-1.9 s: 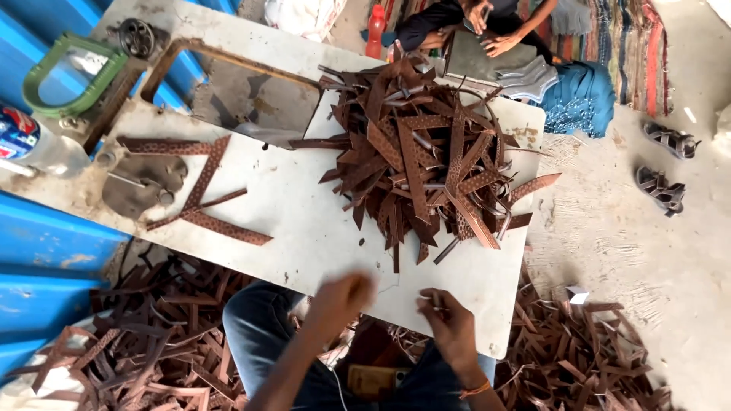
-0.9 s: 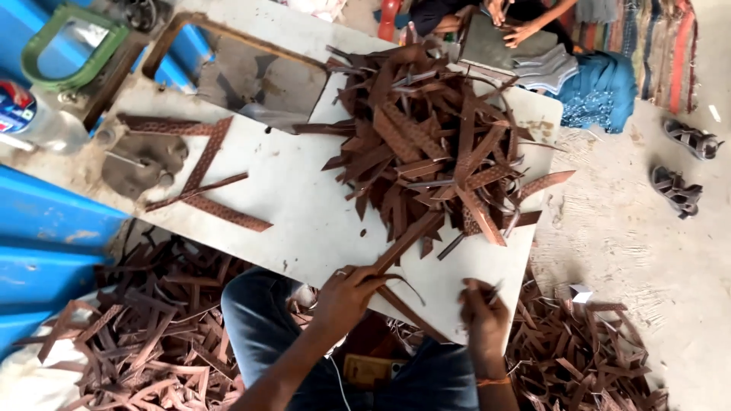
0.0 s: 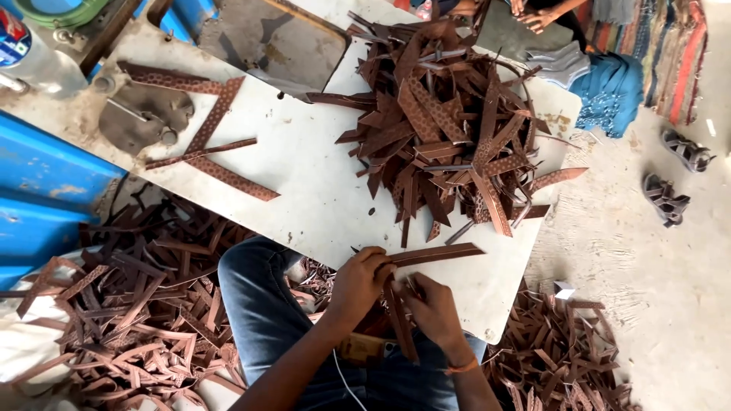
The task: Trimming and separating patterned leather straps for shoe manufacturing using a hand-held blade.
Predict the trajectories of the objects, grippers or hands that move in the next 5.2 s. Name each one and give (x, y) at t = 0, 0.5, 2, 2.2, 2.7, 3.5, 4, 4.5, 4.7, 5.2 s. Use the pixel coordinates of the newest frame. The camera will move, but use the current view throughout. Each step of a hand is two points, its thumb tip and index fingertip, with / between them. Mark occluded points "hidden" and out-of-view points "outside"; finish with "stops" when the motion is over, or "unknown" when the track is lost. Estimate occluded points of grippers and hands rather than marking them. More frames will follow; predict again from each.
small metal trimming blade: (411, 288) (417, 296) (406, 269) stops
brown V-shaped leather strap: (392, 267) (397, 259) stops
right hand: (396, 286)/(401, 292) (407, 295)/(418, 295) (404, 275)/(423, 282) (405, 273)/(421, 282) (408, 271)/(425, 281) (410, 276)/(424, 284) (405, 275)/(420, 282) stops

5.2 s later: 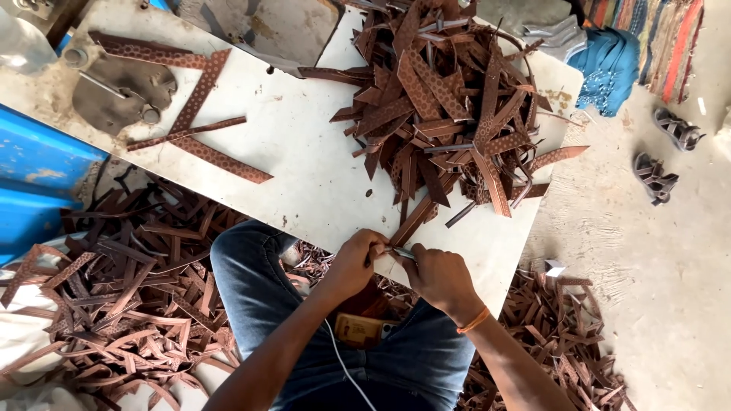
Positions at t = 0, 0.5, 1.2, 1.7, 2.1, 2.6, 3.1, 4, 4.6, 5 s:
small metal trimming blade: (402, 253) (401, 251) (395, 251) (397, 250) (397, 250) (405, 273) hidden hidden hidden (414, 261)
brown V-shaped leather strap: (395, 242) (394, 242) (395, 243) (393, 242) (394, 242) (390, 255) (153, 335) hidden hidden hidden
brown V-shaped leather strap: (476, 150) (476, 150) (476, 150) (476, 150) (476, 150) (476, 150) (476, 150) (439, 255) (372, 245) (379, 240)
left hand: (378, 250)/(381, 244) (377, 247)/(379, 244) (375, 248)/(372, 244) (375, 255)/(373, 249) (378, 257)/(379, 249) (287, 269)/(293, 262) (345, 295)/(347, 282) (461, 272)/(460, 250) (360, 253)/(352, 233) (394, 253)/(366, 258)
right hand: (399, 257)/(417, 266) (400, 256)/(415, 266) (396, 257)/(410, 266) (396, 255)/(412, 261) (394, 256)/(411, 263) (401, 277)/(417, 261) (314, 320)/(314, 278) (443, 277)/(437, 276) (455, 276)/(460, 267) (405, 267)/(414, 264)

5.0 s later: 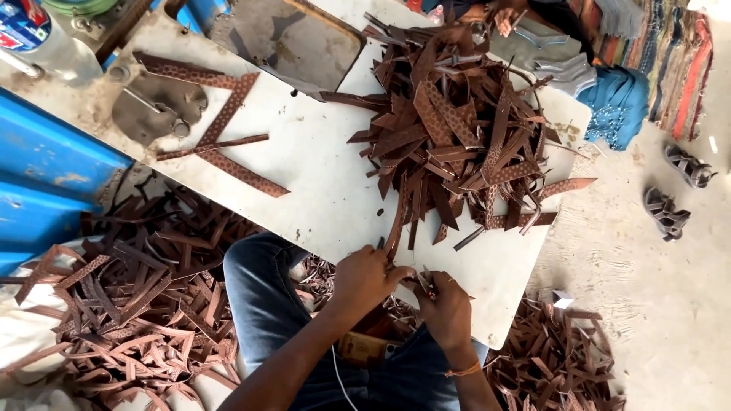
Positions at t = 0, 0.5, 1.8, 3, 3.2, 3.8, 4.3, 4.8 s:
small metal trimming blade: (424, 281) (419, 283) (407, 273) stops
left hand: (405, 272)/(377, 276) (394, 263)/(389, 266) (397, 265)/(392, 267) (390, 280)/(389, 274) (390, 268)/(385, 267) (392, 267)/(388, 268) (388, 265)/(384, 266) (390, 271)/(386, 267)
right hand: (415, 286)/(424, 285) (412, 291)/(425, 285) (411, 275)/(427, 284) (420, 283)/(423, 280) (411, 279)/(424, 288) (412, 280)/(429, 286) (406, 279)/(420, 286) (403, 277)/(423, 285)

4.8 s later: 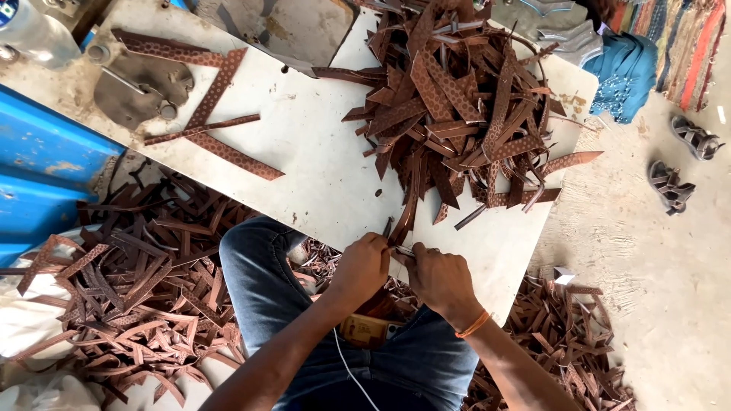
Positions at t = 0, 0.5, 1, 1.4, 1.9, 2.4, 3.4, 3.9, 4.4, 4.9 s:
small metal trimming blade: (404, 252) (401, 256) (399, 251) (400, 258) (397, 253) (399, 256) (473, 286) (259, 349) (504, 221) (518, 325)
brown V-shaped leather strap: (395, 242) (395, 242) (395, 243) (394, 245) (393, 244) (394, 245) (455, 265) (197, 337) hidden hidden
brown V-shaped leather strap: (493, 199) (493, 199) (493, 199) (493, 199) (493, 199) (493, 199) (493, 199) (493, 199) (504, 201) (448, 272)
left hand: (387, 252)/(384, 248) (380, 255)/(378, 251) (382, 259)/(380, 251) (381, 256)/(376, 250) (382, 257)/(374, 258) (382, 257)/(375, 258) (290, 234)/(298, 236) (359, 288)/(354, 292) (404, 297)/(399, 300) (453, 279)/(455, 269)
right hand: (401, 258)/(422, 265) (402, 262)/(418, 266) (402, 259)/(417, 264) (401, 264)/(415, 262) (398, 261)/(416, 264) (402, 264)/(417, 263) (462, 284)/(465, 286) (288, 352)/(257, 319) (506, 216)/(515, 198) (512, 301)/(512, 279)

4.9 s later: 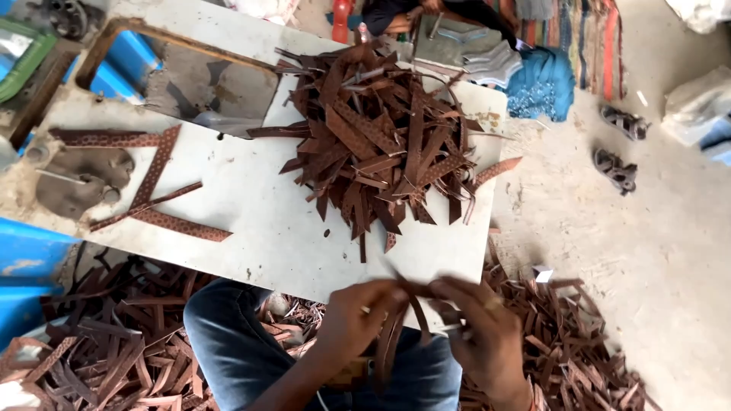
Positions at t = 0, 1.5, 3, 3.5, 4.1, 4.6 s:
small metal trimming blade: (452, 326) (376, 272) (388, 311) (379, 295) (379, 288) (377, 286)
brown V-shaped leather strap: (402, 291) (352, 274) (366, 280) stops
left hand: (396, 296)/(400, 287) (344, 287)/(338, 280) (362, 285)/(359, 288) (363, 279)/(360, 282) stops
right hand: (445, 305)/(439, 284) (355, 272)/(366, 271) (376, 312)/(392, 322) (374, 298)/(389, 301) (377, 297)/(393, 301) (380, 295)/(395, 300)

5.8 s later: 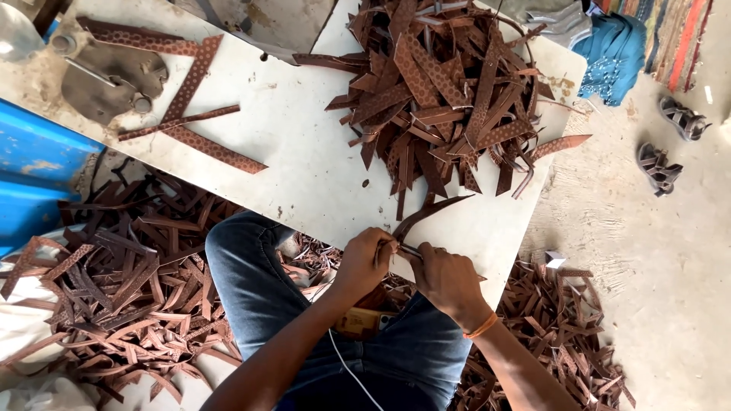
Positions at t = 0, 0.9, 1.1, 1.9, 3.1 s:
left hand: (394, 243)/(390, 243) (391, 241)/(390, 241) (391, 241)/(390, 241) (385, 245)/(380, 242) (378, 232)/(375, 237)

